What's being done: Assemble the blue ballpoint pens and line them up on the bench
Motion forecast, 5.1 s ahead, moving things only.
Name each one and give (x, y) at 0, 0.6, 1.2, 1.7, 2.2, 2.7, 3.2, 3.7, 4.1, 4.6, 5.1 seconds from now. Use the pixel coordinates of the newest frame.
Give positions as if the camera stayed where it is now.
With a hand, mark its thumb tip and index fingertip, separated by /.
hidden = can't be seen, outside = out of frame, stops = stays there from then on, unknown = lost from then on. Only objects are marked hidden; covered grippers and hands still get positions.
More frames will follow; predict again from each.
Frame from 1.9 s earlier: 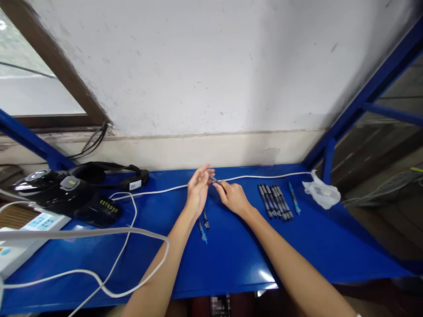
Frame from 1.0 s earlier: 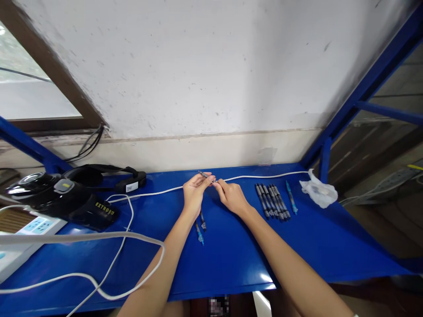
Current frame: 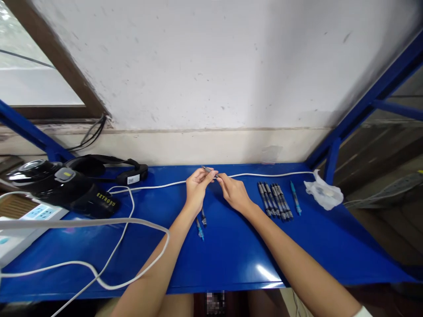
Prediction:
gray-black ballpoint pen: (211, 173) (216, 175) (211, 174) (204, 170) (205, 170) (204, 170) (210, 173) (203, 171) (206, 172) (216, 177) (216, 177)
left hand: (215, 173)/(214, 171) (221, 177)/(217, 174) (214, 172)/(211, 173) (206, 169)/(204, 169) (207, 168)/(206, 167) (211, 171)/(211, 169) (217, 175)/(216, 172) (205, 169)/(204, 170) (211, 171)/(210, 171) (223, 180)/(222, 177) (221, 179)/(217, 173)
right hand: (219, 182)/(216, 180) (222, 181)/(222, 181) (222, 181)/(222, 180) (222, 181)/(218, 178) (222, 181)/(218, 178) (221, 182)/(218, 179) (221, 182)/(218, 179) (221, 180)/(221, 177) (221, 182)/(219, 181) (222, 184)/(224, 183) (221, 184)/(223, 185)

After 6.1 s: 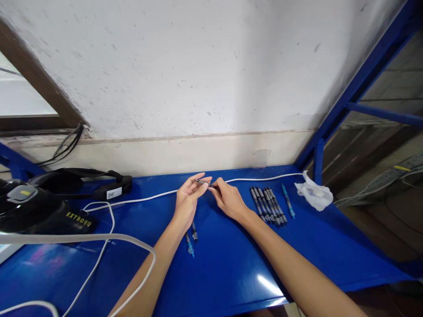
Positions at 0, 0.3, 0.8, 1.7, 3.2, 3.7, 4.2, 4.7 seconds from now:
gray-black ballpoint pen: (208, 184) (207, 184) (207, 184) (207, 184) (208, 184) (208, 184) (223, 177) (244, 191)
left hand: (208, 185)/(204, 175) (207, 184)/(204, 178) (207, 185)/(201, 172) (208, 186)/(202, 176) (208, 185)/(205, 180) (206, 184)/(204, 179) (188, 180)/(194, 181) (156, 178)/(167, 183)
right hand: (211, 189)/(213, 191) (211, 189)/(213, 191) (211, 189)/(213, 191) (212, 189)/(213, 190) (211, 189)/(213, 191) (210, 190)/(211, 192) (235, 167)/(233, 173) (250, 174)/(251, 186)

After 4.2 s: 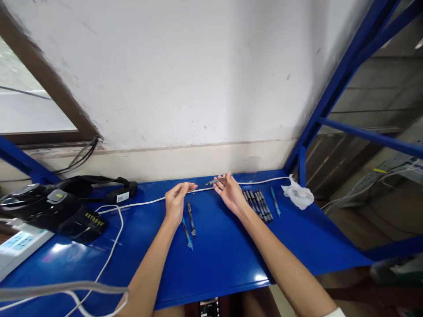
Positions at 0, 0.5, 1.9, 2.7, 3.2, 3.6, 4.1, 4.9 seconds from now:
gray-black ballpoint pen: (217, 180) (235, 193) (192, 216) stops
gray-black ballpoint pen: (249, 203) (249, 203) (249, 203) (247, 197) (243, 190) (209, 181) (208, 188) (206, 189)
left hand: (188, 184)/(193, 185) (161, 182)/(169, 187) (190, 184)/(192, 186) (202, 199)/(210, 192) (209, 199)/(214, 194) (205, 191)/(204, 181) (204, 187)/(207, 181) (203, 187)/(204, 185)
right hand: (227, 172)/(226, 177) (241, 177)/(242, 188) (201, 214)/(198, 217) (241, 197)/(248, 199) (242, 192)/(244, 196) (210, 186)/(211, 186) (209, 194)/(208, 195) (206, 197)/(206, 195)

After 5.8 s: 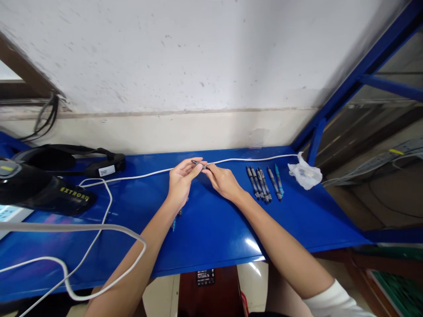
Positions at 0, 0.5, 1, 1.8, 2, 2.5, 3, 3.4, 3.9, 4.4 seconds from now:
gray-black ballpoint pen: (203, 166) (202, 166) (202, 166) (202, 166) (202, 167) (199, 168) (185, 163) (182, 162) (192, 164) (172, 160)
left hand: (202, 166)/(201, 160) (203, 166)/(201, 163) (201, 165)/(200, 165) (203, 168)/(203, 162) (202, 167)/(202, 164) (203, 167)/(202, 166) (182, 156)/(185, 160) (176, 156)/(181, 158) (194, 161)/(196, 159) (185, 159)/(181, 155)

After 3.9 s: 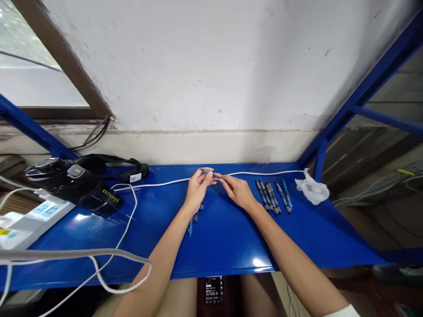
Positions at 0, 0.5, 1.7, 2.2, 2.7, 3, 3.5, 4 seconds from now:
gray-black ballpoint pen: (212, 174) (198, 170) (217, 177) (215, 175) (209, 172) stops
left hand: (212, 171)/(213, 170) (205, 170)/(200, 167) (223, 180)/(220, 178) (219, 178)/(218, 175) (210, 172)/(207, 169) stops
right hand: (222, 182)/(218, 181) (222, 181)/(221, 182) (221, 183)/(222, 185) (221, 182)/(218, 179) (224, 178)/(223, 176) stops

